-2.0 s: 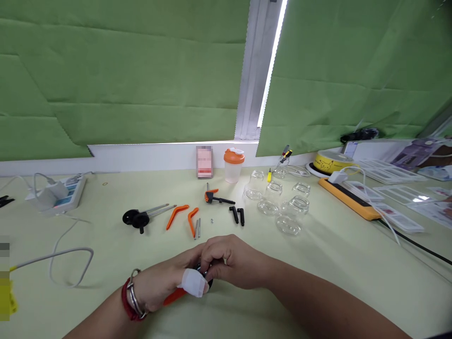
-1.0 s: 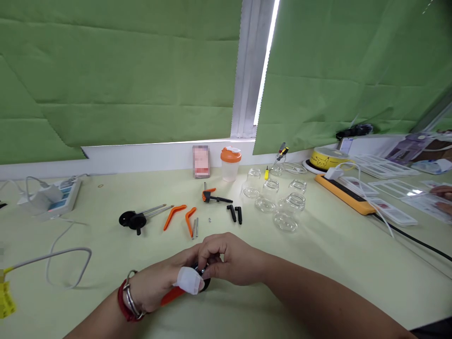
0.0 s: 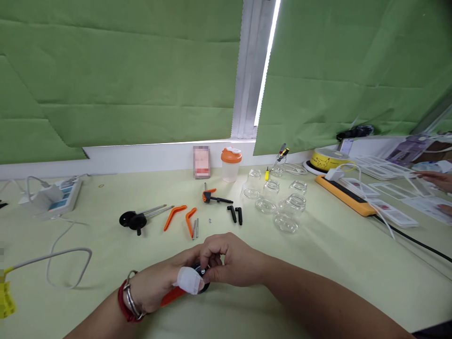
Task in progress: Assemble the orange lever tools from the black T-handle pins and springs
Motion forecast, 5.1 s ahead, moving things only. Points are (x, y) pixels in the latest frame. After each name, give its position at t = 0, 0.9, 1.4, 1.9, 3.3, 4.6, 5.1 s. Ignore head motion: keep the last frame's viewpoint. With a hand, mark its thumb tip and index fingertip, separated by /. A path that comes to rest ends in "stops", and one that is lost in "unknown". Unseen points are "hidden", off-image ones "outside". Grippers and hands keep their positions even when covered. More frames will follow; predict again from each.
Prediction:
right hand: (202, 287)/(204, 273) (202, 283)/(200, 277) (203, 277)/(197, 280) (203, 284)/(199, 278) (202, 280)/(200, 280) (201, 284)/(203, 276) (201, 284)/(200, 280)

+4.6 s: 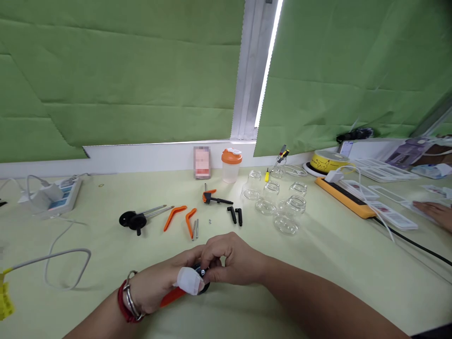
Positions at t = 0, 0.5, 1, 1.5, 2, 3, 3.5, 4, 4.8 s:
right hand: (202, 285)/(203, 276) (201, 284)/(201, 280) (203, 288)/(201, 276) (201, 277)/(200, 272) (201, 274)/(200, 263) (197, 278)/(206, 267) (198, 278)/(204, 268) stops

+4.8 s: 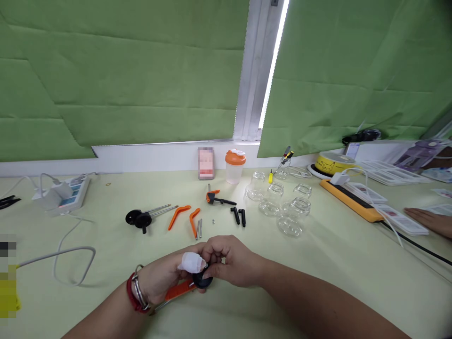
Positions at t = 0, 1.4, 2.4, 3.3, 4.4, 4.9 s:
assembled orange and black lever tool: (198, 281) (198, 280) (198, 279) (201, 274) (200, 231) (219, 193)
left hand: (203, 266)/(214, 265) (203, 268)/(216, 265) (202, 254)/(214, 269) (204, 246)/(211, 273) (204, 237)/(200, 216) (192, 225)/(194, 210)
right hand: (202, 277)/(206, 267) (201, 278)/(206, 268) (202, 275)/(204, 265) (206, 268)/(206, 261) (219, 230)/(214, 248) (226, 211)/(222, 212)

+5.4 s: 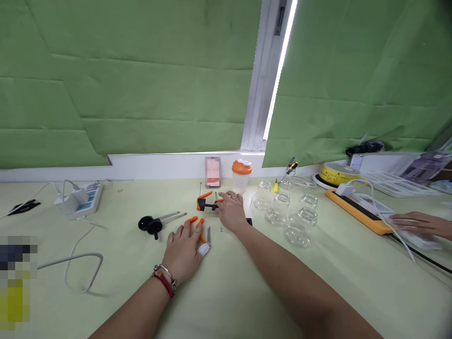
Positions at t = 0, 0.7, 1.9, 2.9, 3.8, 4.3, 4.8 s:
black T-handle pin with metal rod: (155, 226) (155, 226) (159, 224) (191, 228) (205, 236) (208, 240) (211, 244)
orange bent lever: (200, 224) (200, 224) (197, 232) (242, 226) (242, 229) (238, 233) (237, 239)
left hand: (204, 242)/(202, 225) (205, 245)/(204, 229) (162, 228)/(163, 222) (192, 231)/(194, 217) (209, 242)/(212, 229) (215, 245)/(214, 235) (217, 250)/(217, 237)
right hand: (217, 208)/(216, 208) (213, 214)/(213, 214) (203, 244)/(204, 248) (251, 233)/(248, 228) (250, 235)/(249, 233) (246, 241)/(245, 240) (244, 245)/(243, 246)

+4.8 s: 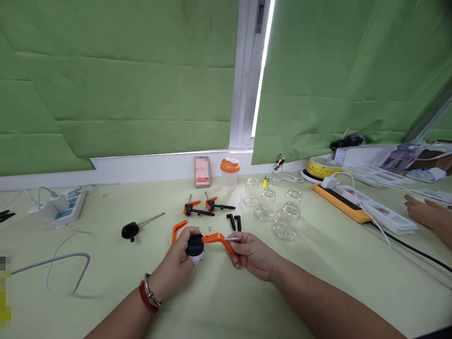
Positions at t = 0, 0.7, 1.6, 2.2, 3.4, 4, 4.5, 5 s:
black T-handle pin with metal rod: (196, 245) (199, 248) (203, 254) (204, 256) (204, 260) (212, 256) (209, 260) (208, 261)
orange bent lever: (220, 238) (219, 240) (215, 247) (213, 250) (214, 252) (219, 247) (217, 250) (217, 250)
left hand: (203, 250)/(202, 237) (208, 257)/(206, 233) (213, 264)/(209, 232) (215, 270)/(209, 230) (201, 242)/(208, 230) (201, 238)/(215, 239) (202, 236)/(216, 269) (203, 237)/(214, 268)
right hand: (229, 243)/(229, 244) (229, 245)/(228, 245) (226, 251)/(225, 250) (225, 255)/(225, 252) (224, 259)/(217, 247) (230, 247)/(224, 244) (229, 253)/(222, 248) (228, 254)/(221, 250)

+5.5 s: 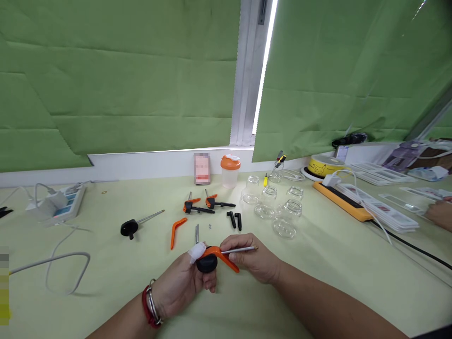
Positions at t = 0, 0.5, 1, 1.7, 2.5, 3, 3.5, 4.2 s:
black T-handle pin with metal rod: (207, 263) (211, 275) (222, 308) (201, 260) (190, 243) (195, 246) (201, 250) (203, 251)
orange bent lever: (218, 251) (223, 264) (236, 297) (210, 247) (199, 231) (203, 234) (209, 239) (211, 240)
small metal spring: (196, 234) (196, 234) (195, 236) (199, 248) (203, 265) (206, 272) (204, 276) (203, 280)
left hand: (207, 239)/(211, 266) (214, 254)/(221, 271) (224, 280)/(231, 296) (198, 239)/(208, 259) (186, 227)/(194, 249) (192, 229)/(199, 253) (198, 232)/(204, 257) (199, 233)/(205, 259)
right hand: (230, 258)/(222, 252) (234, 265)/(221, 252) (204, 251)/(195, 239) (212, 265)/(207, 270) (217, 276)/(216, 280) (212, 300)/(212, 304) (208, 309)/(208, 310) (206, 312)/(204, 314)

